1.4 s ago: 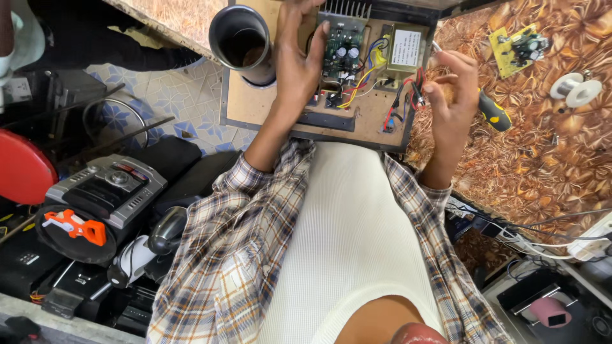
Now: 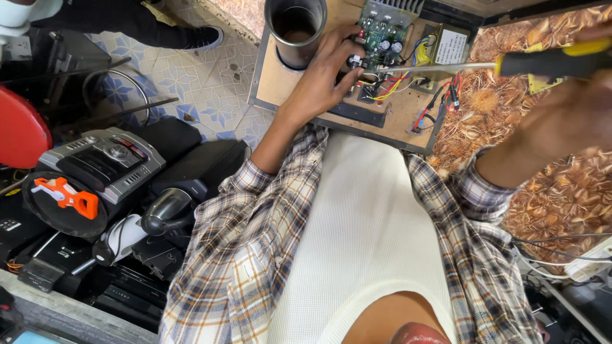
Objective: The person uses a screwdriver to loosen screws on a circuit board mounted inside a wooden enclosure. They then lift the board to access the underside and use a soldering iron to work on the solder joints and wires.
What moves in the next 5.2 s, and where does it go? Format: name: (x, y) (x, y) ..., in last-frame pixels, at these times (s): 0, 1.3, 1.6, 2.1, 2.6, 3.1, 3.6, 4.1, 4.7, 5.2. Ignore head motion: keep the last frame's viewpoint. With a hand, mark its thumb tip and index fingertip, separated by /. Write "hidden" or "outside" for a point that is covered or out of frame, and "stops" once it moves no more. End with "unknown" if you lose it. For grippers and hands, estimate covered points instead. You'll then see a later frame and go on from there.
black and yellow screwdriver: (512, 65) (451, 18) (453, 36) (434, 38) (433, 39) (433, 40) (432, 41) (420, 30) (443, 20) (446, 13)
right hand: outside/(580, 61) outside (420, 14)/(469, 20) (415, 8)/(455, 22) (436, 59)/(441, 42) (417, 40)/(448, 27) outside (407, 33)/(419, 4) outside outside

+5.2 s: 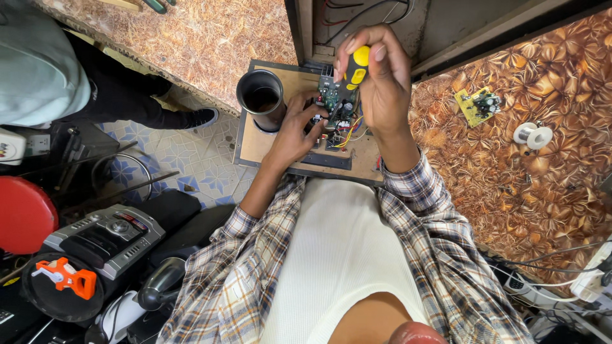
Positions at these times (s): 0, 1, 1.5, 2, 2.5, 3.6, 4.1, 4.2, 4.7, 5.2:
black and yellow screwdriver: (352, 76) (348, 83) (350, 85) (358, 82) (357, 89) (356, 85) (356, 94) (354, 91) stops
right hand: (378, 48)/(355, 51) (364, 62)/(353, 52) (365, 70)/(353, 58) (374, 66)/(363, 55) (378, 74)/(366, 58) (371, 72)/(364, 59) (377, 87)/(364, 64) (375, 74)/(358, 65) (387, 66)/(361, 65) (388, 67)/(363, 63)

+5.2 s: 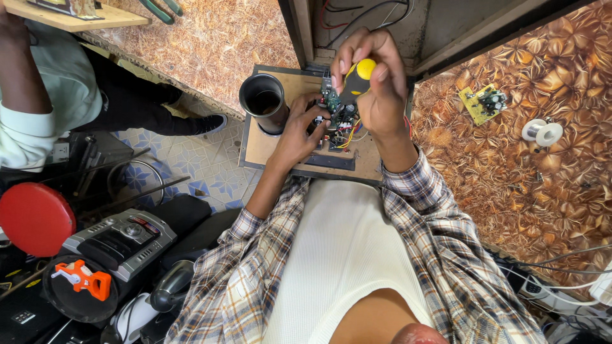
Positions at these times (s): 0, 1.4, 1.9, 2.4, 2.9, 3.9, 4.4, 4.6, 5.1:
black and yellow screwdriver: (351, 90) (372, 78) (360, 76) (354, 79) (359, 84) (352, 81) (357, 76) (354, 85) (350, 78)
right hand: (381, 67)/(359, 65) (412, 43)/(366, 50) (391, 47)/(350, 55) (382, 55)/(350, 63) (378, 73)/(363, 58) (373, 67)/(351, 57) (390, 44)/(342, 59) (383, 69)/(350, 58) (369, 62)/(348, 53)

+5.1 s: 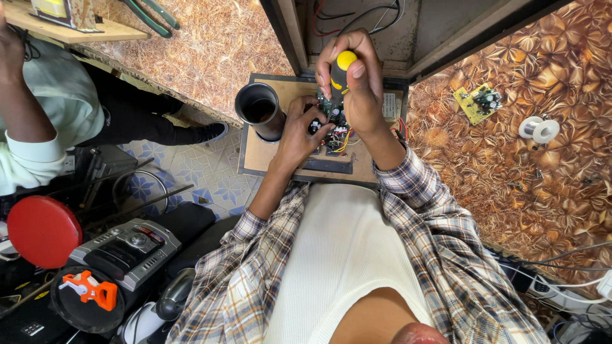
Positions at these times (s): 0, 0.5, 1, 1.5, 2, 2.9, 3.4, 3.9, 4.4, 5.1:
black and yellow screwdriver: (338, 81) (339, 76) (334, 84) (342, 85) (340, 78) (329, 82) (334, 81) (341, 81) (344, 78) (455, 121)
right hand: (355, 65)/(336, 57) (367, 42)/(320, 60) (356, 65)/(326, 70) (363, 74)/(336, 61) (366, 51)/(326, 68) (351, 46)/(310, 70) (355, 54)/(318, 71) (353, 68)/(336, 59) (352, 67)/(340, 53) (546, 110)/(488, 93)

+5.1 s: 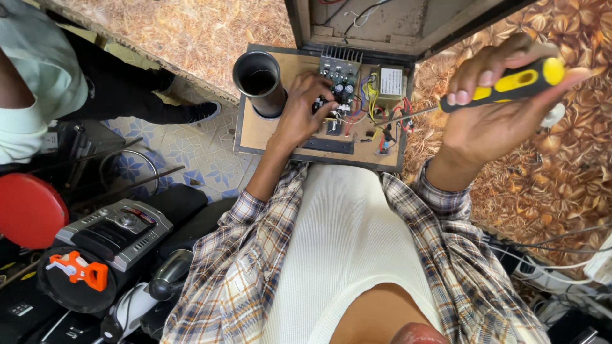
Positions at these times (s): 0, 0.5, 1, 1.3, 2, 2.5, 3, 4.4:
black and yellow screwdriver: (469, 98) (473, 122) (437, 115) (437, 123) stops
circuit board with heat sink: (338, 81) (338, 82) (338, 82) (338, 82) (338, 82) (338, 82) (338, 80) (353, 78)
left hand: (337, 103)/(330, 101) (318, 85)/(319, 90) (321, 86)/(322, 114) (376, 131)/(356, 143) (332, 75)/(328, 97) (325, 47)/(328, 43) (326, 66)/(332, 44) (338, 85)/(346, 71)
right hand: (576, 83)/(513, 65) (502, 88)/(484, 89) (424, 96)/(438, 84) (408, 126)/(396, 123) (476, 113)/(469, 113) (491, 122)/(489, 116) (488, 119)/(490, 114) (485, 118)/(490, 115)

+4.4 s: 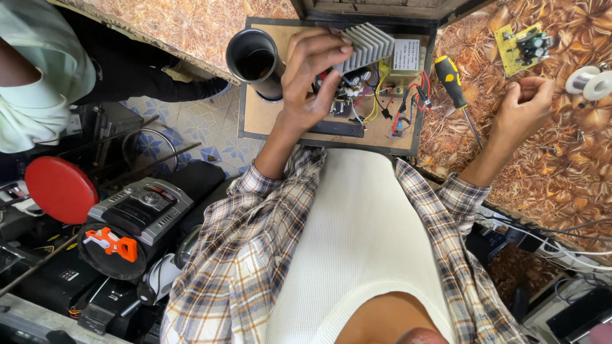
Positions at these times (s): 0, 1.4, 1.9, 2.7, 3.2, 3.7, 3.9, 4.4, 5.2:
circuit board with heat sink: (356, 59) hidden hidden (348, 60) (349, 60) (344, 47) (349, 52) (367, 58) (353, 60)
right hand: (518, 89)/(524, 86) (365, 104)/(367, 99) (354, 100)/(356, 102) (358, 100)/(359, 91) (353, 108)/(352, 108) (341, 53)/(354, 31) (360, 46)/(368, 47) (387, 50)/(400, 46) (422, 53)/(436, 34)

